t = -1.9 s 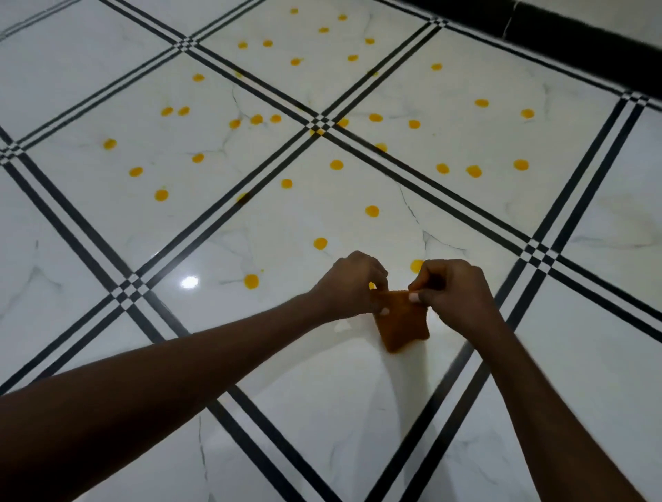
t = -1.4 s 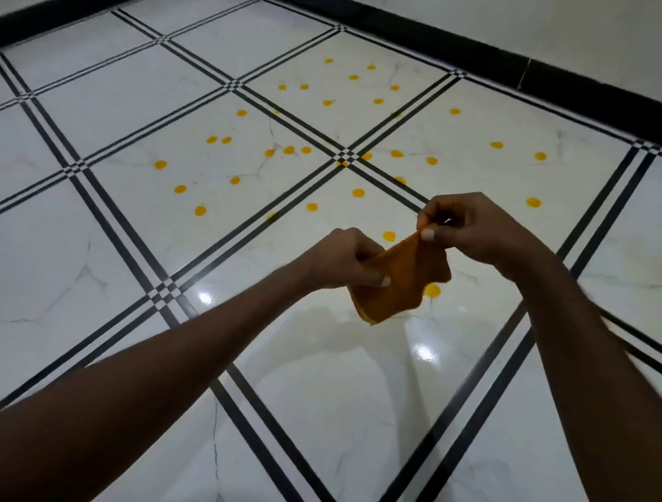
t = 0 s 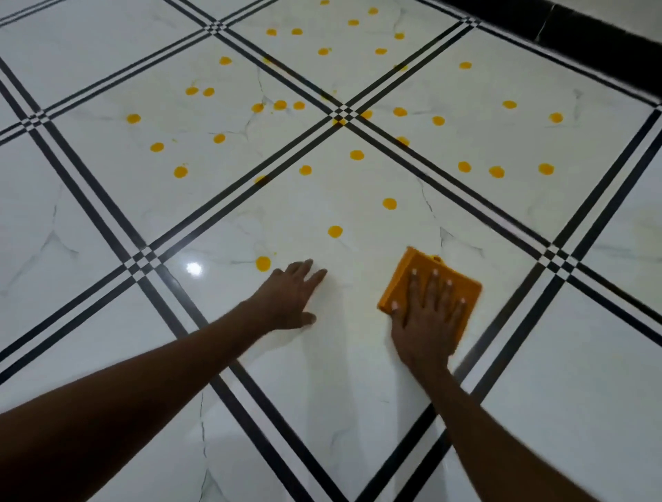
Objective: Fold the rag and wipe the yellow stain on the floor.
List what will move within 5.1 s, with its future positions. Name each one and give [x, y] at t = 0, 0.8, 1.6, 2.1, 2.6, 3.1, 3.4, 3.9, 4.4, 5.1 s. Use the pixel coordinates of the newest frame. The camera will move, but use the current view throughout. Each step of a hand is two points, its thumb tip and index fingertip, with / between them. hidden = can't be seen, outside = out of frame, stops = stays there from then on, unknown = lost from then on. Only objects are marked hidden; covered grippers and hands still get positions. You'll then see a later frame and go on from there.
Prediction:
orange rag: [430, 295] [426, 246] [404, 216] [333, 264] [311, 268] [303, 206] [264, 222] [293, 182] [304, 196] [334, 186]
left hand: [313, 314]/[321, 265] [303, 287]/[302, 232] [266, 246]/[256, 204] [236, 246]/[226, 205] [229, 254]/[215, 206] [227, 251]/[215, 203] [205, 248]/[208, 200] [217, 249]/[221, 190] [252, 230]/[238, 168] [291, 206]/[274, 146]
right hand: [400, 302]/[422, 275] [399, 250]/[418, 228] [370, 219]/[391, 200] [305, 279]/[320, 246] [282, 277]/[303, 257] [283, 217]/[291, 193] [249, 241]/[244, 212] [277, 200]/[279, 174] [301, 215]/[291, 192] [310, 203]/[311, 173]

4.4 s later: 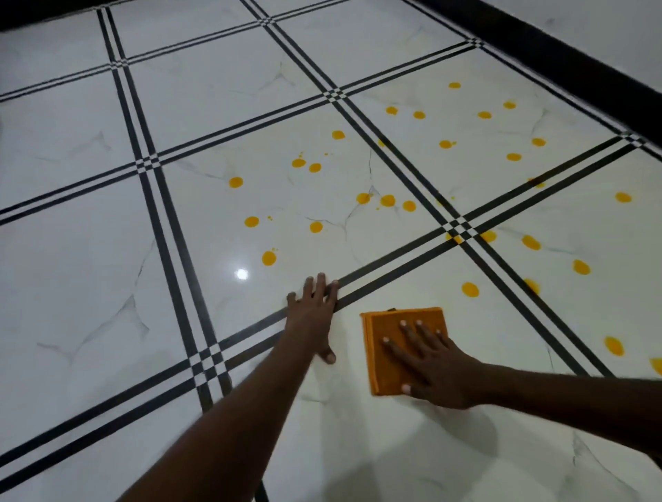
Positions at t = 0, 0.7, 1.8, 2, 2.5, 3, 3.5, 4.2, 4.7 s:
orange rag: [407, 351] [440, 334] [524, 294] [463, 307] [511, 310] [570, 340] [555, 330] [587, 331] [594, 319]
left hand: [331, 358]/[332, 278] [382, 340]/[377, 261] [382, 339]/[379, 260] [392, 339]/[392, 257] [404, 353]/[411, 273] [434, 359]/[456, 278] [467, 354]/[493, 278] [482, 321]/[508, 253] [483, 316]/[503, 256]
right hand: [402, 385]/[388, 332] [407, 346]/[414, 308] [489, 293]/[508, 268] [434, 317]/[439, 282] [484, 318]/[491, 287] [532, 340]/[550, 312] [516, 332]/[533, 303] [545, 333]/[565, 302] [557, 316]/[567, 294]

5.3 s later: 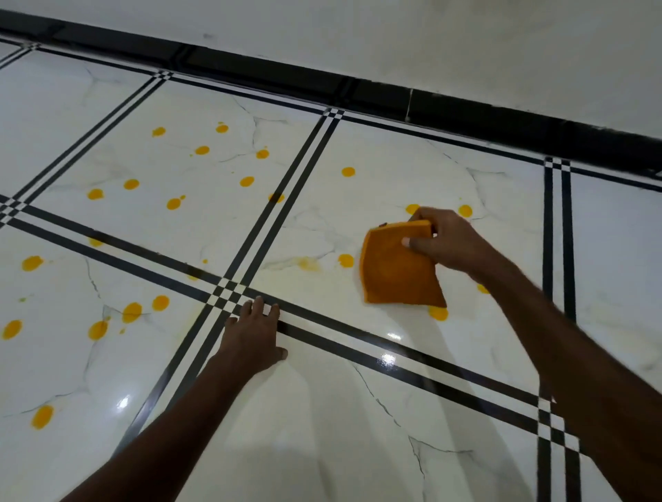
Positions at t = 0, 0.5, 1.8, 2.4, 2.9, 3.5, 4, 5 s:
orange rag: [400, 265] [410, 295] [514, 312] [464, 330] [527, 255] [461, 214] [409, 222] [354, 219]
left hand: [287, 349]/[274, 298] [311, 336]/[294, 298] [349, 361]/[331, 290] [354, 360]/[337, 281] [374, 353]/[377, 280] [344, 349]/[323, 274] [300, 342]/[263, 273] [300, 301]/[276, 233]
right hand: [404, 242]/[411, 239] [379, 298]/[384, 267] [482, 287]/[513, 280] [429, 313]/[469, 292] [497, 236]/[530, 236] [425, 211]/[448, 195] [374, 226]/[392, 209] [325, 227]/[339, 205]

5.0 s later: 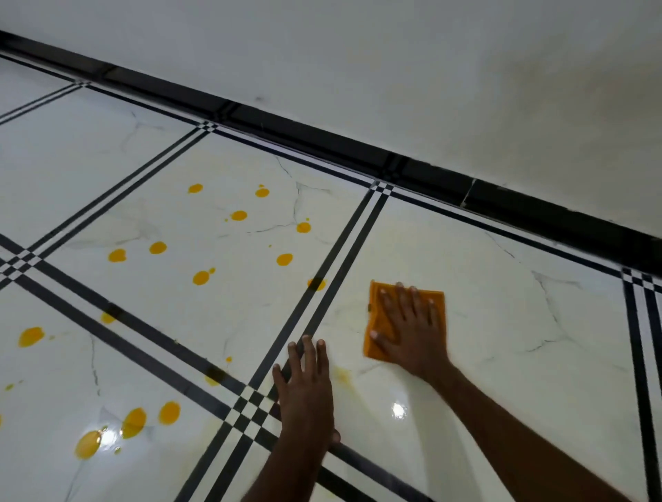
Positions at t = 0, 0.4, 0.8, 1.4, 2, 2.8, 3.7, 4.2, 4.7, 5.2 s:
orange rag: [405, 324] [385, 332] [373, 334] [333, 383] [313, 420] [400, 444] [261, 434] [247, 497] outside outside
left hand: [336, 428]/[316, 337] [334, 430]/[317, 337] [338, 427]/[285, 360] outside/[261, 445] outside/[241, 455] outside/[269, 442] outside/[173, 499] outside outside outside
right hand: [371, 332]/[385, 300] [351, 341]/[364, 305] [343, 343]/[364, 306] [298, 399]/[315, 350] [277, 442]/[290, 380] [365, 458]/[374, 404] [219, 466]/[236, 399] outside/[212, 458] outside/[195, 501] outside

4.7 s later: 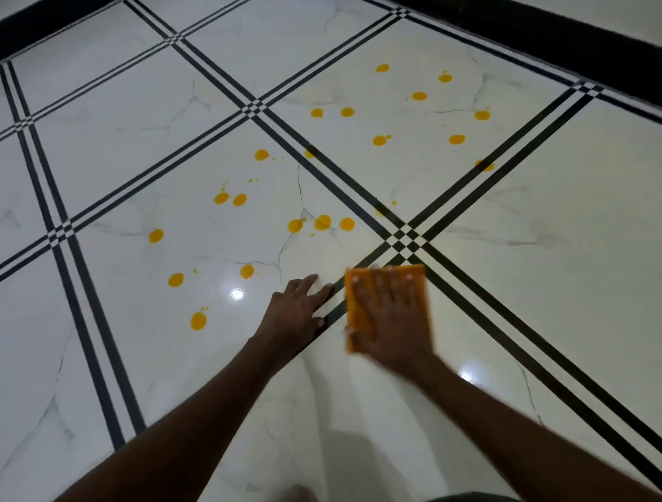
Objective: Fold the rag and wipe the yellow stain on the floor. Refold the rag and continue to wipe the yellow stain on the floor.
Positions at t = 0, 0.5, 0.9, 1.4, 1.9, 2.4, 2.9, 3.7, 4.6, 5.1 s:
orange rag: [388, 309] [374, 337] [437, 267] [346, 181] [316, 115] [370, 86] [330, 66] outside [357, 107] [276, 142]
left hand: [325, 318]/[330, 280] [337, 318]/[313, 271] [307, 302]/[293, 268] [312, 187]/[304, 175] [256, 83]/[270, 69] [316, 30]/[329, 51] outside [406, 61]/[400, 30] [305, 17]/[290, 41] [214, 98]/[226, 82]
right hand: [350, 321]/[362, 274] [334, 355]/[346, 303] [402, 264]/[422, 235] [332, 151]/[327, 159] [346, 43]/[337, 64] [417, 40]/[389, 60] [318, 37]/[313, 28] outside outside [312, 72]/[312, 39]

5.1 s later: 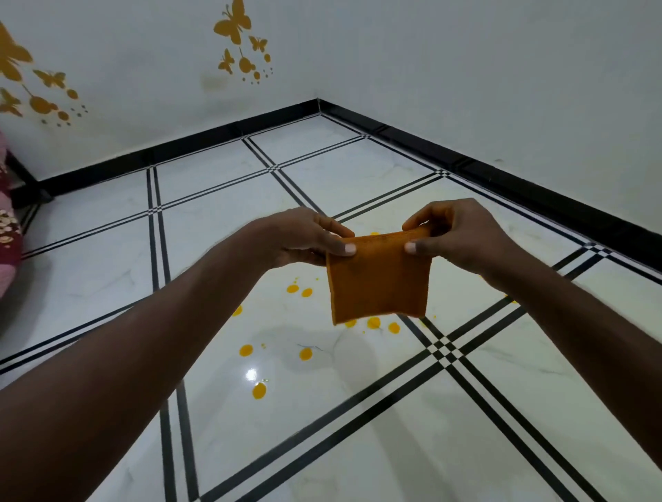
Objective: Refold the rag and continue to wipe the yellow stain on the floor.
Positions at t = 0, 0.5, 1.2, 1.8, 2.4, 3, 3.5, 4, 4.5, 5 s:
orange rag: [379, 276] [310, 307] [307, 368] [312, 341] [272, 377] [245, 354] [222, 346] [272, 338] [312, 284] [255, 280]
left hand: [352, 252]/[354, 239] [281, 281]/[282, 285] [249, 363]/[258, 357] [225, 413]/[212, 357] [206, 403]/[197, 342] [206, 397]/[197, 334] [190, 372]/[186, 318] [215, 354]/[209, 302] [218, 356]/[210, 303] [219, 350]/[184, 311]
right hand: [407, 246]/[408, 230] [339, 273]/[339, 272] [304, 381]/[303, 357] [292, 351]/[304, 323] [249, 381]/[270, 350] [227, 368]/[228, 337] [202, 358]/[205, 330] [252, 346]/[263, 319] [296, 292]/[301, 275] [236, 290]/[241, 273]

